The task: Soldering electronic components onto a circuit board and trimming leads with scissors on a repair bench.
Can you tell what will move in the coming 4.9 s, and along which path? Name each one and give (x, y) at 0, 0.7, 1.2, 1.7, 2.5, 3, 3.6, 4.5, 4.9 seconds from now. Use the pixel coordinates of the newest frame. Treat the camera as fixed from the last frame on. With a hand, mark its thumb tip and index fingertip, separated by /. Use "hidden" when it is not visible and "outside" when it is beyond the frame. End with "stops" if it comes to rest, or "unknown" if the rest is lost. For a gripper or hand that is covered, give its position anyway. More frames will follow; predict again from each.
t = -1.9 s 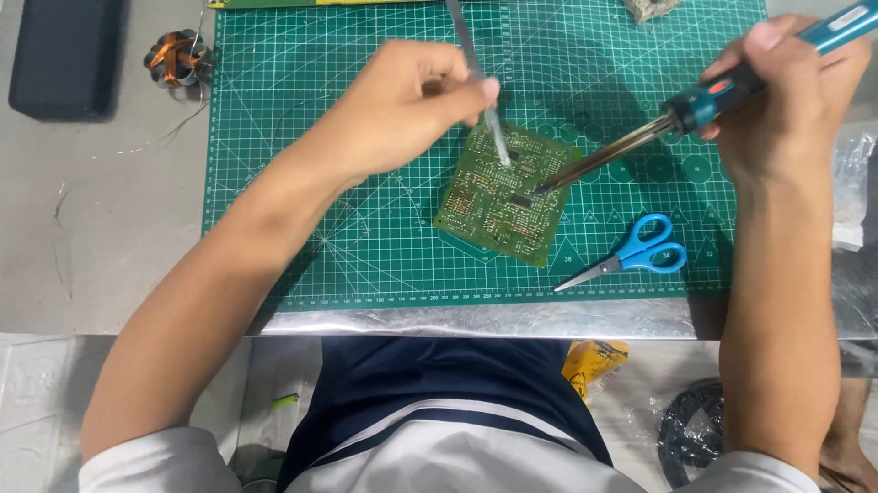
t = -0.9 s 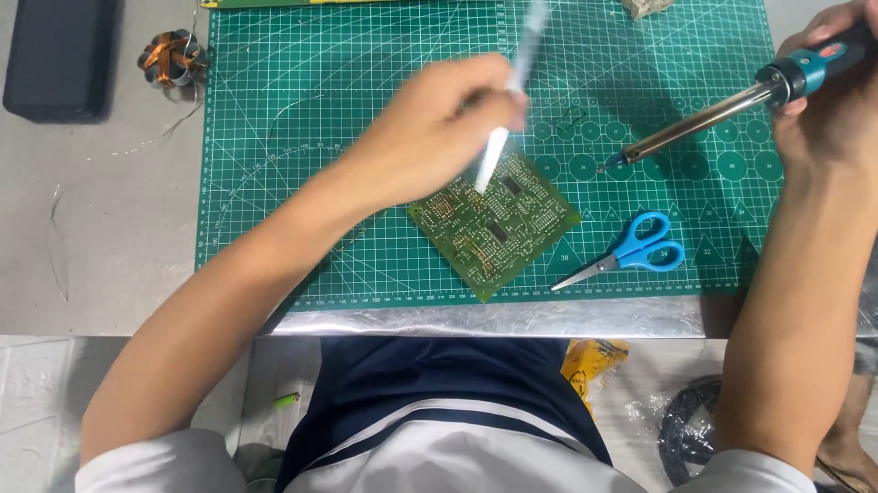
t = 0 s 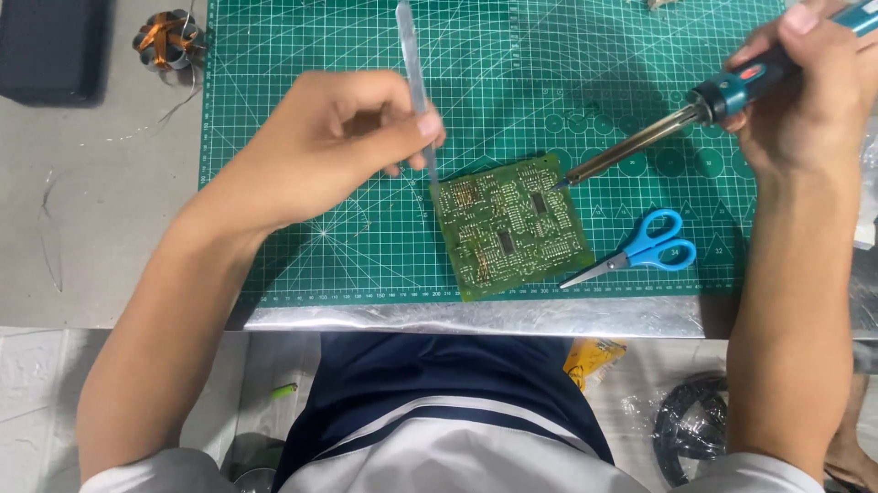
metal tweezers: (418, 93) (409, 133) (407, 127) (415, 127) (427, 138) (475, 120) (512, 125) (484, 111) (542, 271)
teal soldering iron: (738, 88) (708, 100) (711, 96) (716, 90) (724, 85) (741, 78) (758, 76) (762, 81) (841, 41)
left hand: (436, 125)/(404, 169) (425, 153)/(429, 166) (421, 144)/(432, 158) (433, 152)/(440, 158) (445, 159)/(451, 160) (493, 148)/(478, 165) (524, 151)/(536, 143) (496, 138)/(499, 139) (539, 299)/(558, 297)
right hand: (789, 17)/(781, 40) (740, 41)/(733, 58) (746, 38)/(734, 64) (740, 36)/(722, 69) (761, 25)/(745, 60) (775, 15)/(742, 56) (791, 16)/(764, 57) (806, 15)/(786, 52) outside/(852, 24)

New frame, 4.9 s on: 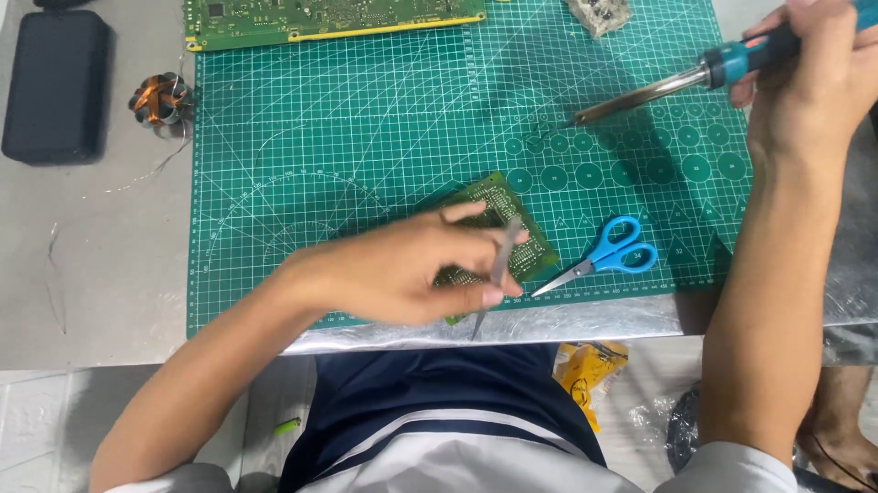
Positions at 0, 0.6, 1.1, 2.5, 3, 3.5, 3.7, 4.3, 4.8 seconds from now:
metal tweezers: (497, 278) (438, 168) (372, 133) (368, 174) stops
teal soldering iron: (749, 56) (739, 54) (650, 87) (588, 120) stops
small square green circuit board: (483, 246) (465, 234) (471, 247) stops
left hand: (494, 303)/(515, 301) (460, 194)/(472, 189) (384, 130)/(380, 160) (391, 187)/(395, 201) (391, 184)/(394, 199) (392, 185)/(393, 201) (392, 185)/(396, 202) (394, 185)/(398, 202) (394, 185)/(393, 209)
right hand: (803, 6)/(756, 41) outside/(750, 36) (666, 34)/(647, 78) (579, 88)/(584, 110) stops

